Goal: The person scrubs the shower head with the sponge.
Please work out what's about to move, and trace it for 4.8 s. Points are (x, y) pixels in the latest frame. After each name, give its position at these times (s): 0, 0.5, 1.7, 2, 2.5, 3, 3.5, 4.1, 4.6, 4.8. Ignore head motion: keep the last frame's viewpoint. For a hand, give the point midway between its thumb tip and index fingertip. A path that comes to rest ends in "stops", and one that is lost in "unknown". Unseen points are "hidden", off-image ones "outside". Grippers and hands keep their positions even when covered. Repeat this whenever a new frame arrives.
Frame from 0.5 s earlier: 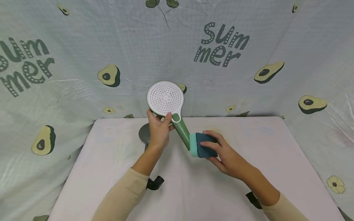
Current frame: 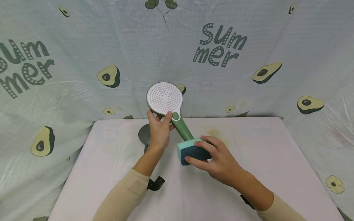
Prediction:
green shower head: (171, 109) (168, 110) (172, 113) (177, 116) (184, 118) (183, 108) (180, 117) (180, 115) (174, 113) (173, 115)
teal and blue sponge: (193, 152) (202, 148) (207, 136) (206, 137) (203, 122) (194, 123) (188, 158) (193, 119) (190, 152) (188, 142)
left hand: (162, 108) (160, 108) (178, 117) (174, 116) (178, 118) (179, 118) (172, 114) (173, 114) (165, 109) (166, 110)
right hand: (191, 158) (201, 154) (203, 143) (202, 142) (199, 128) (191, 131) (184, 164) (192, 125) (188, 157) (186, 147)

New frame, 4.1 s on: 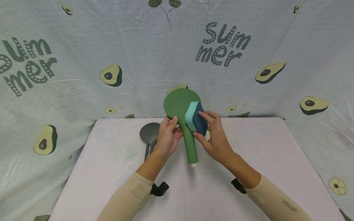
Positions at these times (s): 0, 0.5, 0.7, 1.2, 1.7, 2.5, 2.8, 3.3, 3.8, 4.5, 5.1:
green shower head: (182, 115) (176, 113) (175, 114) (180, 112) (180, 116) (177, 114) (176, 114) (181, 116) (175, 112) (174, 112) (172, 117)
teal and blue sponge: (196, 118) (192, 151) (190, 142) (190, 128) (186, 158) (187, 158) (192, 151) (195, 119) (201, 150) (200, 147) (186, 155)
left hand: (176, 113) (167, 108) (168, 109) (173, 114) (172, 114) (168, 111) (167, 110) (171, 113) (164, 108) (165, 108) (161, 111)
right hand: (194, 124) (191, 156) (188, 147) (187, 135) (186, 162) (188, 162) (188, 158) (193, 122) (200, 147) (200, 145) (184, 161)

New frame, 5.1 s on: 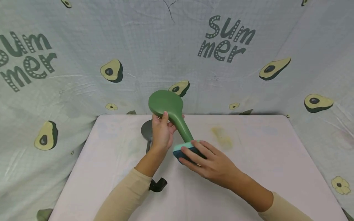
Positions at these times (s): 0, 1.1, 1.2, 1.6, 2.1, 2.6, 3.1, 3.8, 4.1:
green shower head: (174, 114) (174, 104) (171, 104) (170, 107) (169, 109) (180, 113) (192, 127) (199, 135) (201, 136)
teal and blue sponge: (187, 152) (188, 151) (192, 148) (201, 140) (196, 145) (211, 138) (224, 135) (226, 136) (225, 137)
left hand: (163, 108) (160, 106) (159, 106) (160, 105) (161, 106) (172, 113) (182, 127) (188, 133) (191, 136)
right hand: (186, 159) (186, 156) (189, 153) (197, 144) (192, 150) (208, 141) (224, 135) (226, 137) (225, 138)

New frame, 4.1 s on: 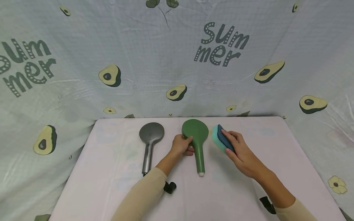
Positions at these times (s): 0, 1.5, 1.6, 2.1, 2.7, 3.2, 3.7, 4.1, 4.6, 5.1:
green shower head: (197, 139) (194, 147) stops
gray shower head: (150, 140) (150, 140) (150, 140) (147, 140) (148, 141) (147, 138) (156, 130) (169, 127) (191, 113) (191, 133)
teal and blue sponge: (222, 139) (200, 146) (199, 146) (197, 149) (201, 149) (204, 145) (206, 137) (203, 132) (193, 131) (210, 109)
left hand: (189, 138) (146, 142) (144, 144) (147, 150) (149, 147) (150, 144) (160, 140) (171, 139) (186, 139) (188, 143)
right hand: (222, 140) (197, 145) (196, 146) (194, 148) (197, 147) (201, 144) (204, 138) (200, 137) (190, 138) (204, 113)

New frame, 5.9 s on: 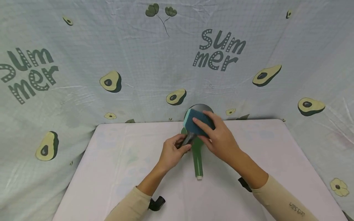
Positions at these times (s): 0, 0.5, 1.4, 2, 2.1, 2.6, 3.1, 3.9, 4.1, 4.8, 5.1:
gray shower head: (191, 137) (190, 134) (188, 127) (187, 127) (188, 127) (187, 113) (183, 126) (187, 128) (183, 127) (189, 131) (188, 133)
teal and blue sponge: (198, 123) (198, 122) (203, 121) (206, 114) (210, 110) (188, 132) (201, 118) (209, 107) (203, 116) (207, 107) (199, 118)
left hand: (189, 141) (188, 142) (187, 142) (185, 139) (184, 139) (181, 137) (180, 138) (185, 143) (182, 139) (185, 142) (185, 142)
right hand: (194, 128) (195, 128) (199, 126) (201, 120) (204, 116) (185, 138) (197, 125) (205, 112) (200, 122) (204, 113) (196, 124)

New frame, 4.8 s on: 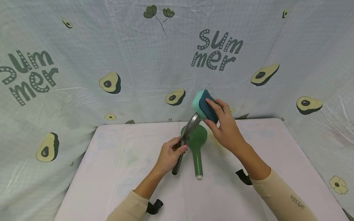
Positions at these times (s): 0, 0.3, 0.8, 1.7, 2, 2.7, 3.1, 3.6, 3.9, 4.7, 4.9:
gray shower head: (189, 131) (187, 132) (187, 140) (190, 116) (186, 134) (185, 116) (187, 127) (177, 118) (185, 125) (185, 125) (188, 127)
teal and blue sponge: (206, 107) (198, 117) (190, 125) (189, 132) (193, 122) (191, 132) (206, 107) (192, 128) (203, 107) (208, 111) (210, 108)
left hand: (184, 141) (185, 141) (187, 141) (187, 139) (188, 141) (185, 137) (187, 140) (184, 132) (188, 138) (185, 136) (184, 137)
right hand: (202, 112) (194, 124) (188, 131) (188, 138) (192, 125) (188, 138) (199, 115) (189, 133) (201, 113) (207, 113) (209, 110)

